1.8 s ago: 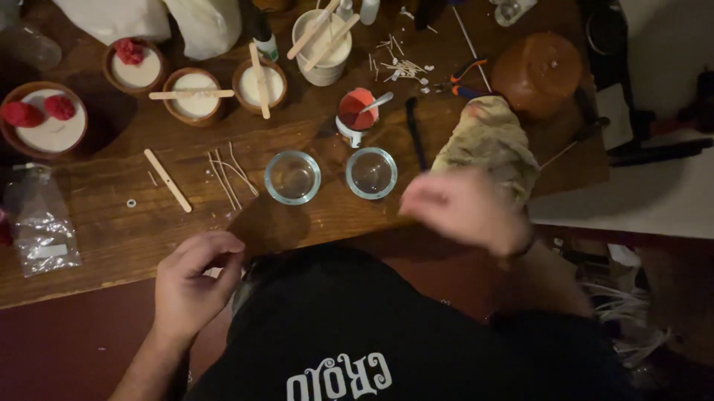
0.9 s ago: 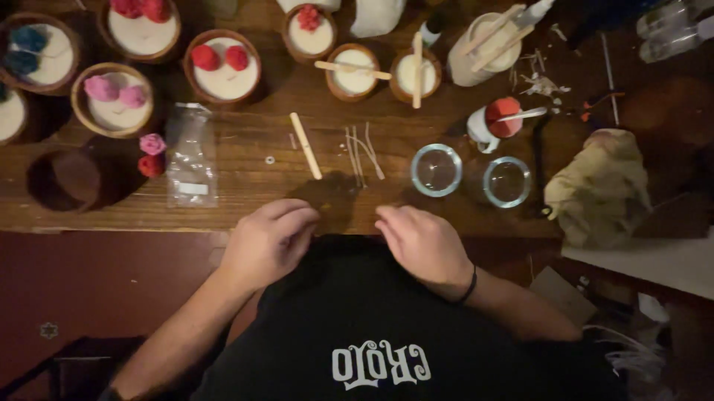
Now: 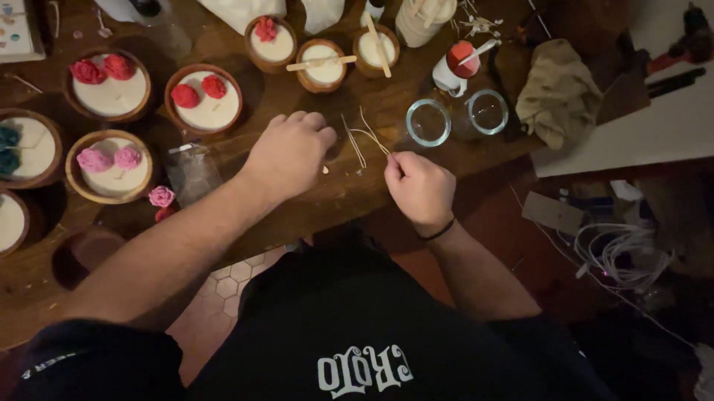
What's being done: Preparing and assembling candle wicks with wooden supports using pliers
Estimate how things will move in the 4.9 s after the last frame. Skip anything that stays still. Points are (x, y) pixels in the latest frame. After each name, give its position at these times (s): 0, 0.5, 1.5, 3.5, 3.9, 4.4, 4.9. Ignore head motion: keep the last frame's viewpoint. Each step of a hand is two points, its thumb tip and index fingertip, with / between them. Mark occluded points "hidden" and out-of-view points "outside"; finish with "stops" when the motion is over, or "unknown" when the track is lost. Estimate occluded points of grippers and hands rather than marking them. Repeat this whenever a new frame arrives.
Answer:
waxed candle wick: (375, 139) (384, 187) (535, 163) (374, 212) (354, 232) (373, 193) (391, 180)
orange and blue pliers: (527, 25) (527, 25) (527, 25) hidden (394, 211) (430, 175) (435, 161)
left hand: (324, 152)/(326, 147) (376, 189)/(375, 171) (511, 179)/(477, 187) (366, 223)/(369, 222) (343, 244)/(347, 240) (290, 203)/(290, 209) (276, 170)/(277, 175)
right hand: (394, 159)/(396, 163) (391, 182)/(390, 184) (574, 146)/(556, 153) unknown

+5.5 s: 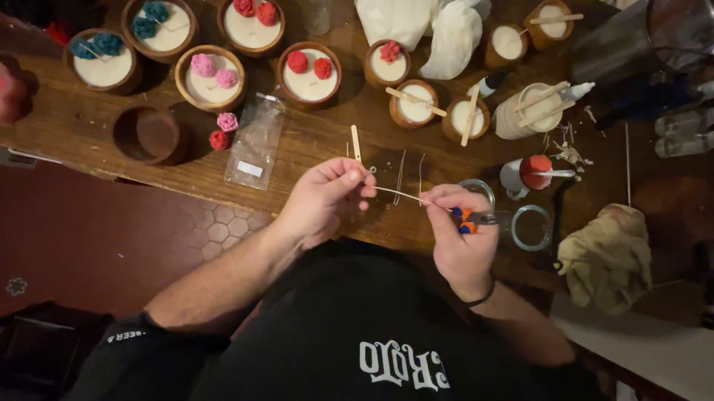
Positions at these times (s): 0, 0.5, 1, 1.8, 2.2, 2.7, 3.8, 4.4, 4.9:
waxed candle wick: (406, 195) (394, 193) (362, 193) (368, 187) (371, 184) (366, 189) (338, 151) (345, 156) (346, 155)
orange and blue pliers: (467, 219) (439, 227) (373, 237) (403, 182) (420, 174) (411, 168) (361, 198) (349, 198) (349, 197)
small round metal wick tab: hidden (362, 175) (353, 175) hidden hidden hidden (323, 185) hidden hidden
left hand: (360, 173)/(366, 175) (356, 171)/(365, 174) (349, 169)/(360, 173) (356, 191)/(360, 185) (341, 214)/(354, 199) (343, 226)/(361, 211) (326, 195)/(339, 181) (325, 197)/(339, 187) (322, 197)/(337, 188)
right hand: (427, 203)/(438, 205) (404, 202)/(414, 204) (362, 204)/(365, 206) (379, 179)/(379, 178) (390, 167)/(391, 167) (383, 162)/(377, 169) (352, 213)/(353, 190) (337, 212)/(356, 202) (336, 212)/(348, 193)

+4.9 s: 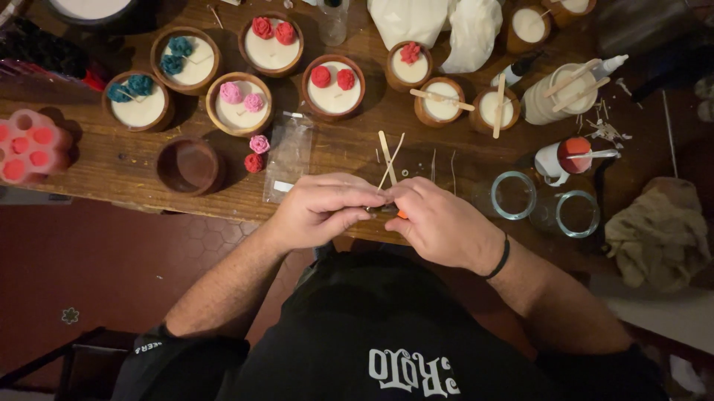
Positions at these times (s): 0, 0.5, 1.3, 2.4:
waxed candle wick: (389, 169) (389, 169) (379, 170) (381, 239)
orange and blue pliers: (399, 212) (393, 215) (387, 216) (445, 210)
left hand: (370, 213)/(384, 202) (371, 211)/(383, 202) (373, 211)/(380, 201) (352, 265)/(358, 265)
right hand: (380, 224)/(388, 203) (374, 228)/(392, 214) (371, 231)/(393, 218) (403, 227)/(418, 212)

